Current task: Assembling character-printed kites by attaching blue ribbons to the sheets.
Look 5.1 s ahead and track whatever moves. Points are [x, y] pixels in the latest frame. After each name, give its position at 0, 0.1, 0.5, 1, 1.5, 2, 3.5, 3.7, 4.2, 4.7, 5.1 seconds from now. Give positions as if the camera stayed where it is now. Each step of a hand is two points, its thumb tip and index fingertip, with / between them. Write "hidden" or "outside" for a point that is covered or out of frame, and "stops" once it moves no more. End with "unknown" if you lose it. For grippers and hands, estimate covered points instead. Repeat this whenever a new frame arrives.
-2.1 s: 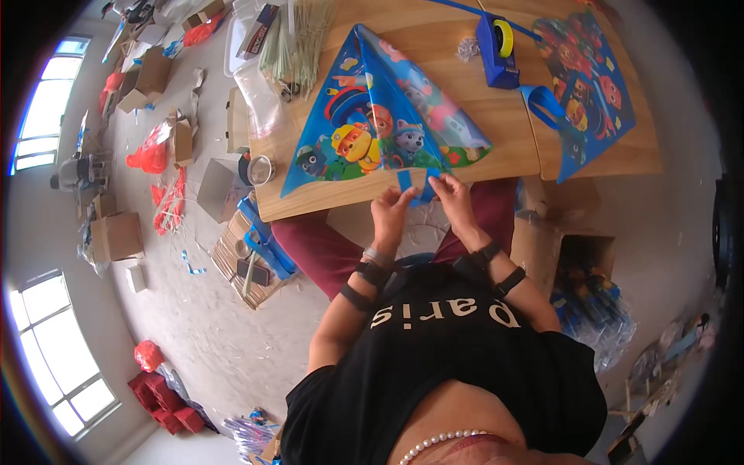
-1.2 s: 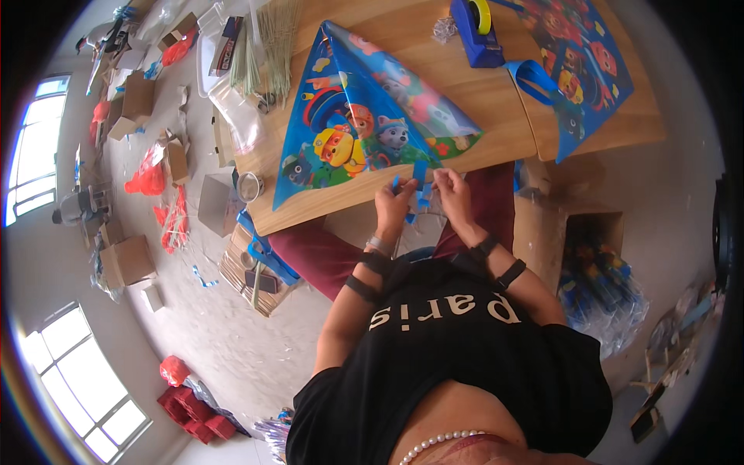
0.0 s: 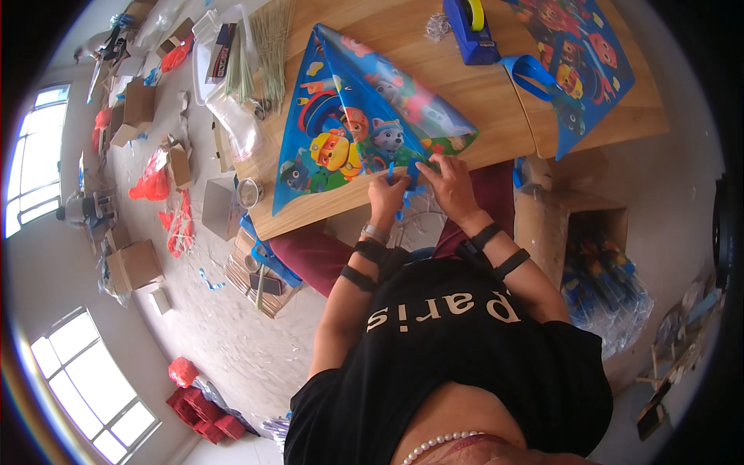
small piece of clear tape: hidden hidden hidden hidden hidden hidden hidden hidden [484, 42] [488, 47] [496, 78]
left hand: [409, 175]/[404, 185] [409, 175]/[405, 185] [409, 176]/[405, 185] [410, 177]/[406, 186] [411, 177]/[406, 185] [409, 182]/[402, 189] [406, 200]/[413, 171] [406, 200]/[414, 170] [404, 201]/[411, 171] [404, 199]/[412, 170] [409, 197]/[419, 168]
right hand: [434, 180]/[422, 165] [434, 179]/[422, 165] [442, 171]/[433, 154] [443, 170]/[432, 155] [441, 175]/[424, 161] [439, 177]/[421, 164] [501, 42]/[502, 38] [497, 38]/[496, 39] [487, 32]/[489, 36] [491, 46]/[492, 49] [500, 75]/[503, 83]

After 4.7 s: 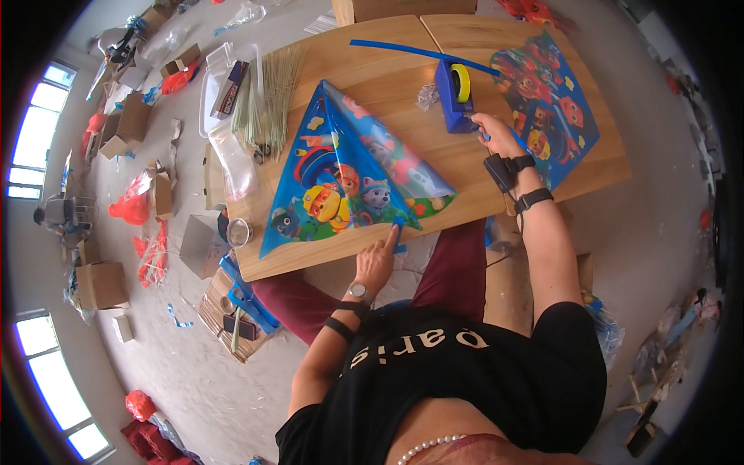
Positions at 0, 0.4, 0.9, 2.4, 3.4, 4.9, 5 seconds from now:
small piece of clear tape: [471, 116] [474, 144] [408, 211] [402, 214] [401, 216] hidden hidden
right hand: [474, 115]/[474, 118] [478, 142]/[480, 149] [423, 206]/[408, 212] [412, 217]/[401, 218] [399, 213]/[413, 202] [470, 106]/[473, 111] [469, 106]/[472, 110]

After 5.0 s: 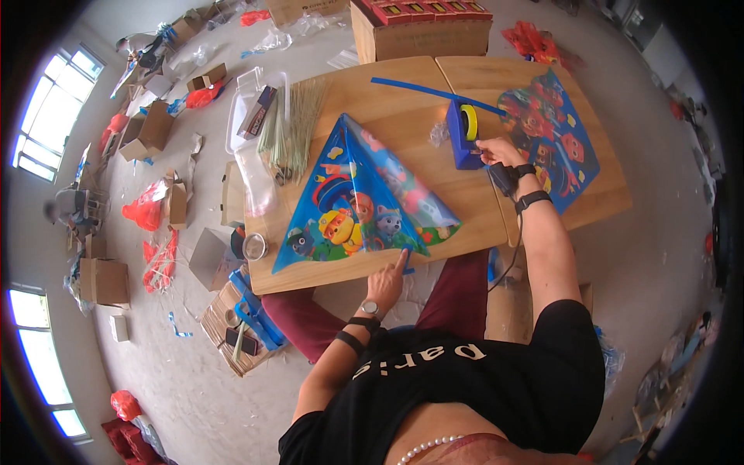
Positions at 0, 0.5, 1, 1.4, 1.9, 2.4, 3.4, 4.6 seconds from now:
blue ribbon strip: hidden hidden hidden [371, 285] [346, 289] [311, 271] [306, 272] [298, 278]
small piece of clear tape: [475, 146] [476, 154] [460, 166] [403, 211] [351, 200] [299, 240] [289, 238] [282, 239]
left hand: [396, 276]/[405, 249] [395, 276]/[404, 249] [398, 274]/[405, 246] [400, 276]/[402, 249] [333, 282]/[334, 262] [317, 270]/[315, 263] [311, 278]/[315, 287] [293, 268]/[296, 269]
right hand: [479, 144]/[481, 147] [477, 152]/[477, 153] [460, 168]/[457, 170] [404, 235]/[402, 208] [367, 242]/[358, 209] [308, 272]/[301, 239] [300, 259]/[287, 239] [297, 258]/[284, 237]

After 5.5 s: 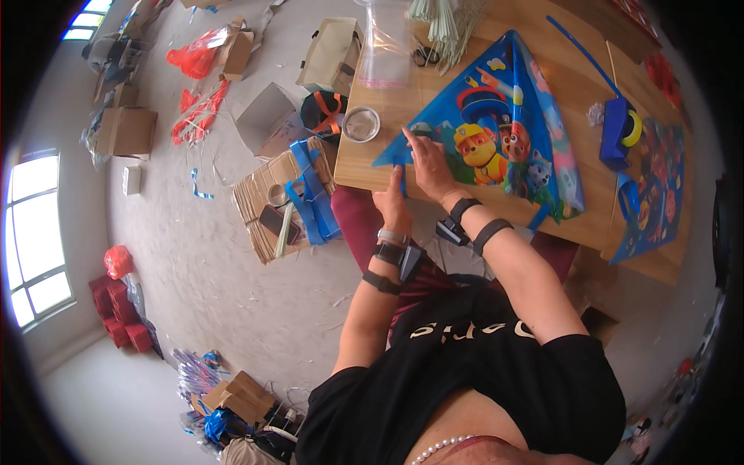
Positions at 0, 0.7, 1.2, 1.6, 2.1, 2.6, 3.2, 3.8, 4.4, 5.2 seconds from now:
small piece of clear tape: [405, 129] [405, 131] [406, 133] [404, 139] [407, 145] [404, 150] [401, 154] [400, 153] [400, 156] hidden
left hand: [399, 168]/[388, 165] [400, 168]/[390, 165] [402, 166]/[389, 165] [401, 166]/[388, 165] [401, 166]/[390, 166] [400, 166]/[390, 167] [401, 166]/[392, 166] [399, 161]/[386, 165] [402, 160]/[385, 166] [391, 182]/[362, 169]
right hand: [415, 154]/[406, 129] [415, 153]/[406, 130] [415, 152]/[405, 131] [417, 143]/[406, 142] [421, 143]/[408, 148] [419, 145]/[405, 152] [414, 148]/[403, 156] [412, 151]/[401, 156] [401, 149]/[413, 131] [495, 144]/[498, 140]

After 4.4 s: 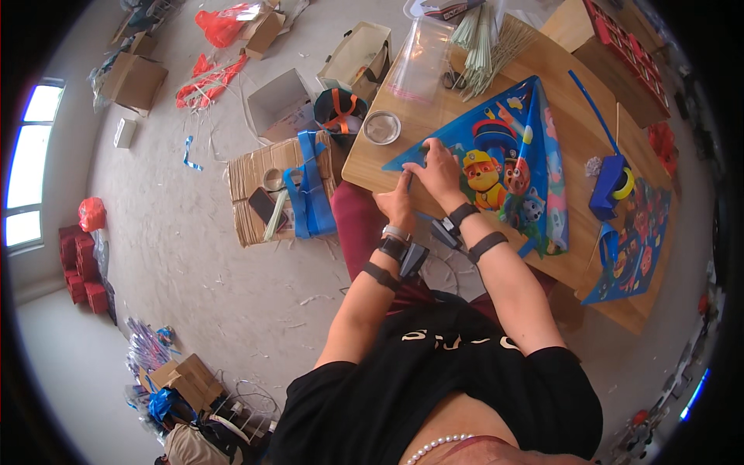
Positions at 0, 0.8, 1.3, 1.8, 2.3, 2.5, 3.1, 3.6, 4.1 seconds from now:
blue cartoon-printed kite sheet: [508, 160] [508, 160] [505, 158] [521, 161] [542, 161] [531, 158] [523, 155] stops
blue ribbon strip: [527, 248] [527, 248] [527, 248] [558, 259] [566, 281] [555, 266] stops
blue ribbon strip: [409, 184] [405, 187] [398, 181] [395, 181] [421, 197] [428, 198] stops
left hand: [407, 171]/[388, 174] [394, 188]/[369, 170] [397, 161]/[392, 150] [397, 109]/[391, 108] [452, 116]/[454, 110] [455, 151]/[456, 141] [406, 148]/[388, 131] [312, 207]/[314, 214] [293, 215]/[285, 217]
right hand: [409, 160]/[425, 146] [497, 173]/[500, 170] [529, 222]/[543, 217] [597, 227]/[602, 227] [608, 221]/[611, 215] [581, 213]/[584, 203] [509, 217]/[521, 200] stops

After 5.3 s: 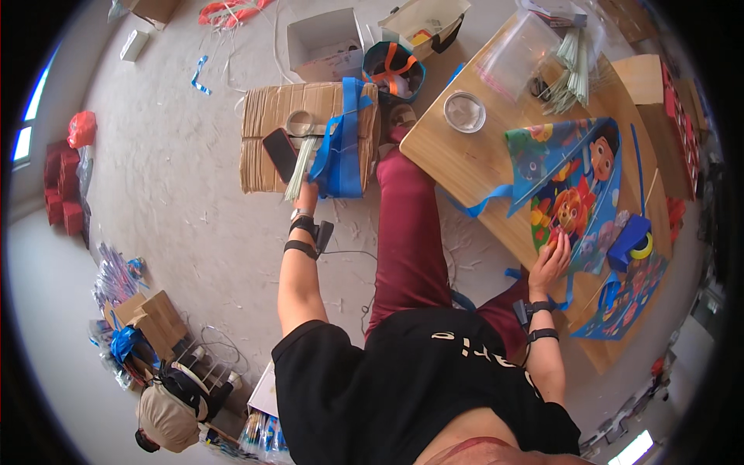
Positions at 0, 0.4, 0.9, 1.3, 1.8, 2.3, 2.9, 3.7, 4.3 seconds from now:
long blue ribbon strip: [322, 157] [320, 156] [312, 168] [320, 180] [311, 213] [323, 236] [319, 251] [299, 134] outside
left hand: [317, 181]/[308, 175] [314, 176]/[305, 175] [301, 186]/[294, 183] [314, 206]/[307, 208] [300, 259]/[294, 260] [306, 280]/[301, 280] [313, 302]/[311, 298] [244, 45]/[253, 60] unknown
right hand: [550, 247]/[563, 233] [550, 247]/[563, 234] [549, 246]/[562, 233] [549, 244]/[562, 232] [548, 243]/[562, 231] [554, 243]/[567, 231] [508, 256]/[512, 239] [497, 260]/[496, 248] [513, 255]/[513, 243]

